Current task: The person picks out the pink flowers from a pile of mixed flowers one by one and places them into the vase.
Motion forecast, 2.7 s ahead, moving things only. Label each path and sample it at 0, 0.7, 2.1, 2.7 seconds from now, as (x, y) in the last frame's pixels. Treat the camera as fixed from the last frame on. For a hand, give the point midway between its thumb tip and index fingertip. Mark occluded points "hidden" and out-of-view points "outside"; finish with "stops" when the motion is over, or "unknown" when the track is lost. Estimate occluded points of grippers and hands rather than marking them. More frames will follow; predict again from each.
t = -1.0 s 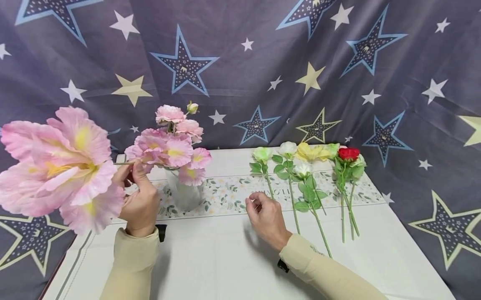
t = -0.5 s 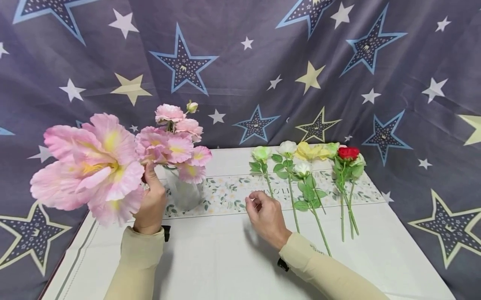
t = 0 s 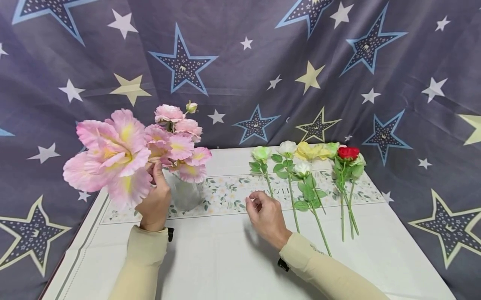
large pink iris flower: (111, 158) (120, 158) (129, 155) (135, 145)
left hand: (151, 162) (155, 162) (164, 160) (164, 163)

